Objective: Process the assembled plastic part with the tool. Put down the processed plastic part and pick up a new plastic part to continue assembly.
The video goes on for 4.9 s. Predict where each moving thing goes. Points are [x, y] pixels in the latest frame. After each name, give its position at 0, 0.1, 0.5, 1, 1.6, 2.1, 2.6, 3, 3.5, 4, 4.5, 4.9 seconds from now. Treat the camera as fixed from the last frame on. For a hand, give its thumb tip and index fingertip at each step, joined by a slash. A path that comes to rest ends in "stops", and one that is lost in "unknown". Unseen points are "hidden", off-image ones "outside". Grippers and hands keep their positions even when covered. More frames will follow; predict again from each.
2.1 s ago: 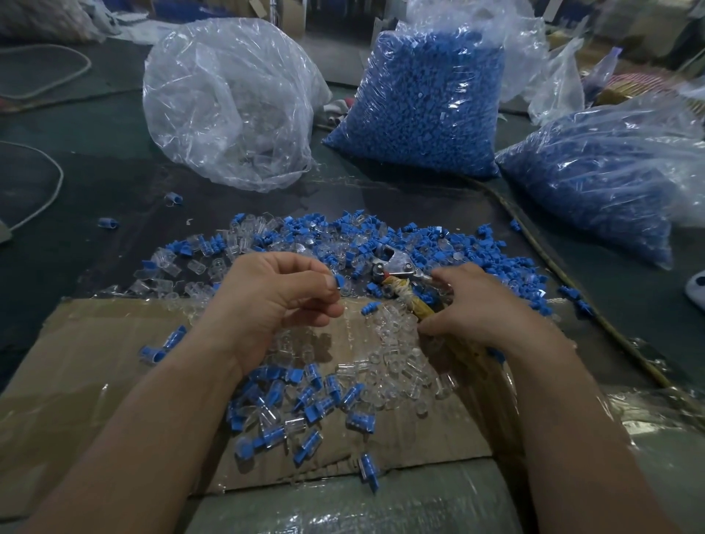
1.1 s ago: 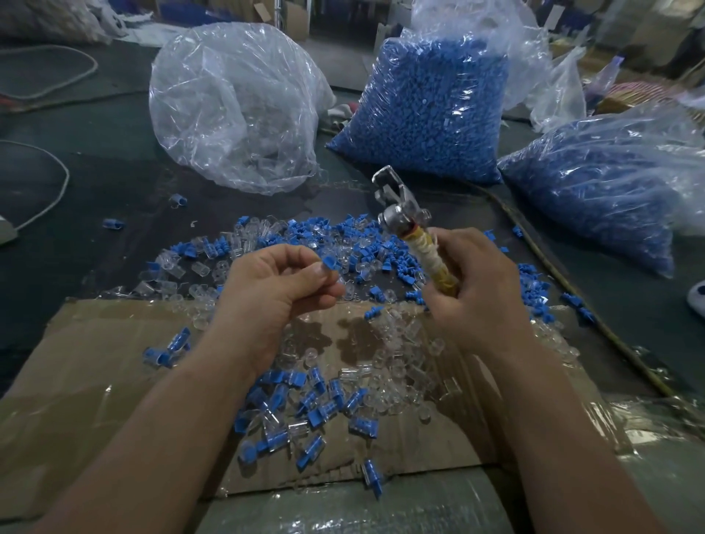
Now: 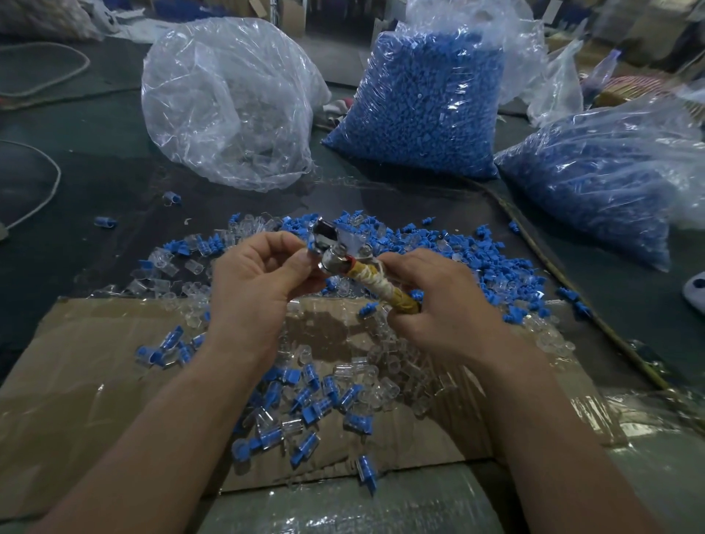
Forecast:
metal pliers with yellow and red handles: [371, 275] [370, 274] [369, 275] [411, 271] [416, 284] stops
assembled blue and clear plastic part: [312, 249] [311, 247] [310, 248] [363, 392] [357, 450] stops
small blue plastic insert: [367, 309] [367, 309] [367, 309] [367, 309] [367, 309] [367, 309] [367, 309] [376, 272] [373, 302] [373, 273] [358, 272] [351, 281]
small clear plastic cap: hidden hidden hidden hidden [372, 337] [336, 280] [336, 279] [340, 289] [338, 285] [340, 288] [342, 286] [338, 283]
left hand: [313, 254]/[312, 247] [314, 252]/[310, 245] [310, 252]/[308, 247] [368, 386]/[379, 377] [374, 344]/[375, 349] [334, 277]/[336, 285] [336, 276]/[336, 284] [340, 292]/[342, 293] [338, 287]/[341, 292] [341, 292]/[347, 285] [341, 290]/[347, 273] [349, 295]/[351, 273]
right hand: [377, 307]/[367, 253] [384, 306]/[368, 254] [378, 307]/[364, 256] [398, 297]/[420, 246] [402, 308]/[429, 261] [383, 273]/[395, 246] [361, 298]/[339, 285] [369, 279]/[363, 252] [366, 310]/[352, 292] [369, 279]/[360, 259] [349, 286]/[355, 265] [352, 282]/[348, 271]

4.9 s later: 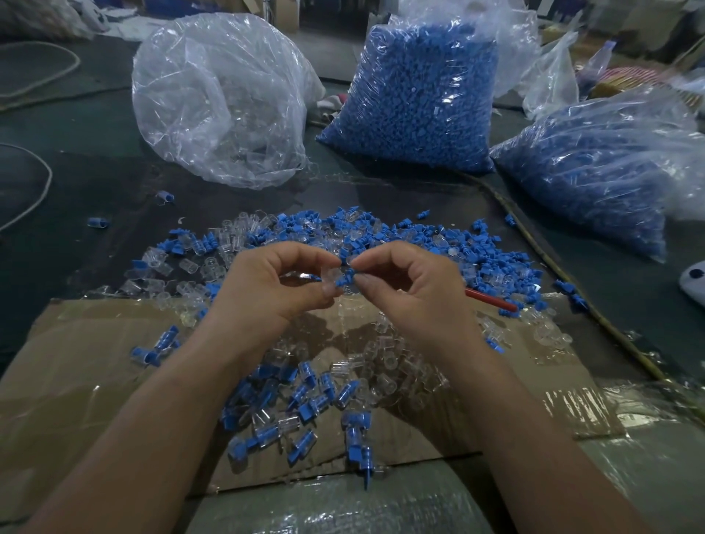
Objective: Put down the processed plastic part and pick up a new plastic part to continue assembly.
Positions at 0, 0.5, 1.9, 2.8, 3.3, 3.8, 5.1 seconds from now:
small blue plastic insert: [345, 277] [344, 281] [341, 279] [340, 284] [339, 283] [339, 287] [337, 292]
left hand: [345, 292]/[346, 269] [346, 296]/[346, 276] [346, 287]/[344, 275] [339, 282]/[348, 275] [339, 287]/[337, 284] [340, 298]/[338, 291] [336, 301]/[334, 297]
right hand: [347, 279]/[342, 268] [340, 281]/[344, 277] [343, 276]/[334, 267] [340, 297]/[335, 272] [331, 312]/[331, 272] [337, 292]/[337, 250] [334, 295]/[328, 264]

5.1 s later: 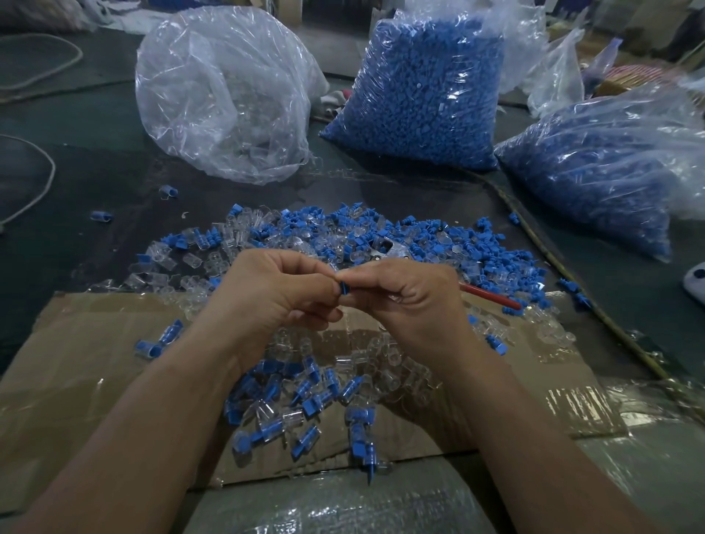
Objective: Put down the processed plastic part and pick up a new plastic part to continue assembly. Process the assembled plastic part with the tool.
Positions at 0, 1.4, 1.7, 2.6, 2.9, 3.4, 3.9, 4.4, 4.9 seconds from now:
metal pliers with yellow and red handles: [415, 279] [410, 285] [405, 285] [431, 224] [394, 246] [374, 266] [370, 266] [409, 242] [413, 264]
small blue plastic insert: [344, 287] [334, 274] [335, 273] [326, 256] [319, 242] [315, 238] [312, 237] [352, 304] [359, 421]
left hand: [341, 297]/[339, 292] [335, 279]/[333, 278] [336, 282]/[334, 283] [325, 260]/[320, 257] [320, 249]/[319, 243] [316, 244]/[315, 237] [315, 242]/[315, 237] [348, 302]/[349, 303] [395, 406]/[400, 382]
right hand: [339, 291]/[333, 259] [416, 309]/[421, 257] [404, 320]/[414, 264] [432, 260]/[421, 233] [402, 281]/[393, 245] [383, 297]/[372, 256] [382, 290]/[374, 274] [398, 269]/[414, 240] [398, 287]/[431, 250]

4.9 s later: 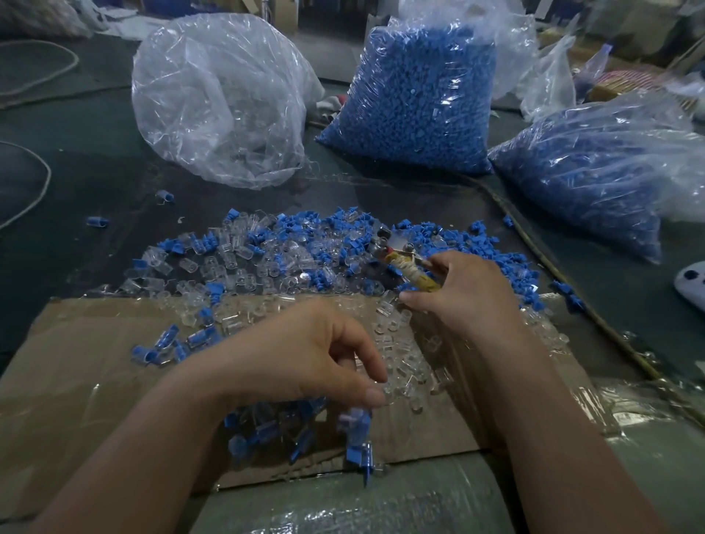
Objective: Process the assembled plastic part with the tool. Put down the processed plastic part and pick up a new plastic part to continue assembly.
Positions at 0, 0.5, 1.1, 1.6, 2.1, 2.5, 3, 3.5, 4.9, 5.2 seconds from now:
metal pliers with yellow and red handles: [408, 268] [406, 283] stops
small blue plastic insert: [355, 424] [328, 436] stops
small clear plastic cap: hidden [337, 282] [320, 262] [320, 261] [322, 263] [322, 263] [325, 267] [326, 268] hidden hidden
small blue plastic insert: hidden hidden hidden hidden hidden hidden hidden [400, 278] [348, 271] [325, 273]
left hand: [389, 408]/[394, 385] [334, 280]/[331, 289] [317, 257]/[317, 268] [318, 258]/[318, 267] [319, 261]/[319, 270] [319, 262]/[319, 271] [322, 263]/[322, 273] [323, 264]/[325, 273] [355, 307]/[357, 286] [348, 296]/[348, 255]
right hand: [393, 290]/[425, 253] [388, 305]/[424, 265] [353, 289]/[353, 279] [363, 294]/[356, 287] [364, 300]/[355, 302] [366, 296]/[353, 299] [370, 287]/[360, 279] [394, 272]/[387, 268] [348, 269]/[346, 270] [329, 271]/[327, 270]

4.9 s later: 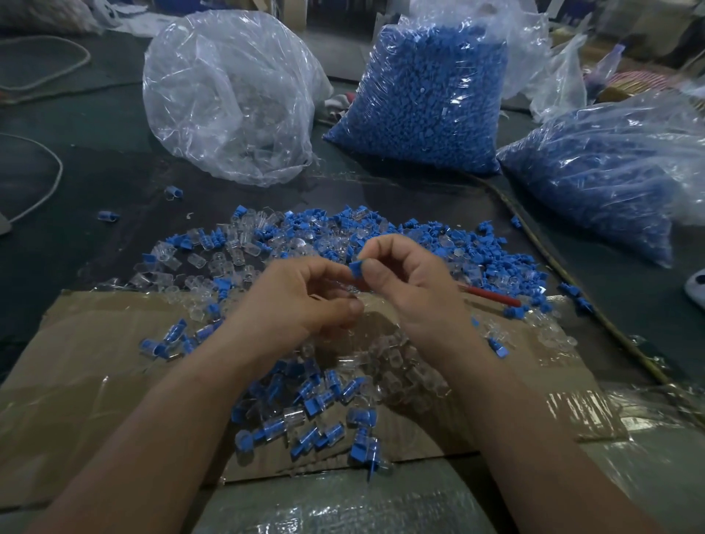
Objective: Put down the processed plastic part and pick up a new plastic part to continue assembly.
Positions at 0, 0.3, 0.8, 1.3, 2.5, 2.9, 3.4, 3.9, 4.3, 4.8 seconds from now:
small clear plastic cap: hidden hidden hidden [341, 263] [314, 252] [309, 247] [307, 250] [306, 251] [316, 265] [325, 274]
small blue plastic insert: [356, 269] [334, 271] [352, 256] [448, 316] hidden hidden hidden hidden hidden hidden
left hand: [362, 306]/[364, 285] [355, 294]/[356, 253] [342, 261]/[345, 234] [335, 259]/[349, 259] [307, 242]/[310, 239] [303, 241]/[304, 237] [305, 244]/[308, 241] [299, 244]/[302, 242] [312, 260]/[305, 256] [321, 271]/[315, 270]
right hand: [356, 268]/[354, 268] [337, 269]/[335, 267] [356, 254]/[354, 258] [385, 245]/[374, 238] [326, 280]/[328, 293] [362, 253]/[347, 228] [301, 253]/[319, 242] [341, 301]/[319, 274] [355, 289]/[360, 293] [346, 304]/[352, 312]

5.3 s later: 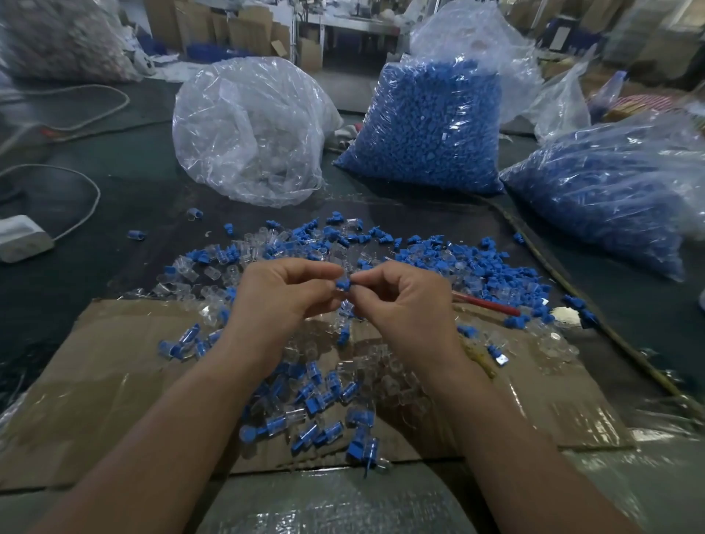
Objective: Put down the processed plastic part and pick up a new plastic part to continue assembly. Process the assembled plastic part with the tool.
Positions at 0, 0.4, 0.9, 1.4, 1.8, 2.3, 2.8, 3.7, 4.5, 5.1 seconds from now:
metal pliers with yellow and red handles: [420, 296] [420, 296] [420, 296] [420, 296] [420, 296] [420, 296] [416, 302] [413, 289] [384, 272] [367, 291]
small blue plastic insert: [343, 284] [346, 281] [347, 282] [343, 286] [347, 287] [340, 301] [330, 289] [336, 290] [316, 262] [313, 265]
left hand: [333, 286]/[342, 272] [341, 285]/[349, 272] [345, 289]/[348, 276] [340, 289]/[339, 288] [343, 297]/[343, 290] [337, 311]/[335, 304] [328, 297]/[324, 290] [336, 299]/[332, 291] [314, 268]/[313, 263] [314, 268]/[311, 265]
right hand: [343, 287]/[339, 282] [335, 289]/[342, 274] [340, 294]/[341, 265] [337, 305]/[333, 272] [337, 302]/[329, 275] [336, 311]/[331, 271] [408, 328]/[424, 290] [416, 306]/[422, 256] [391, 299]/[379, 255] [366, 314]/[359, 272]

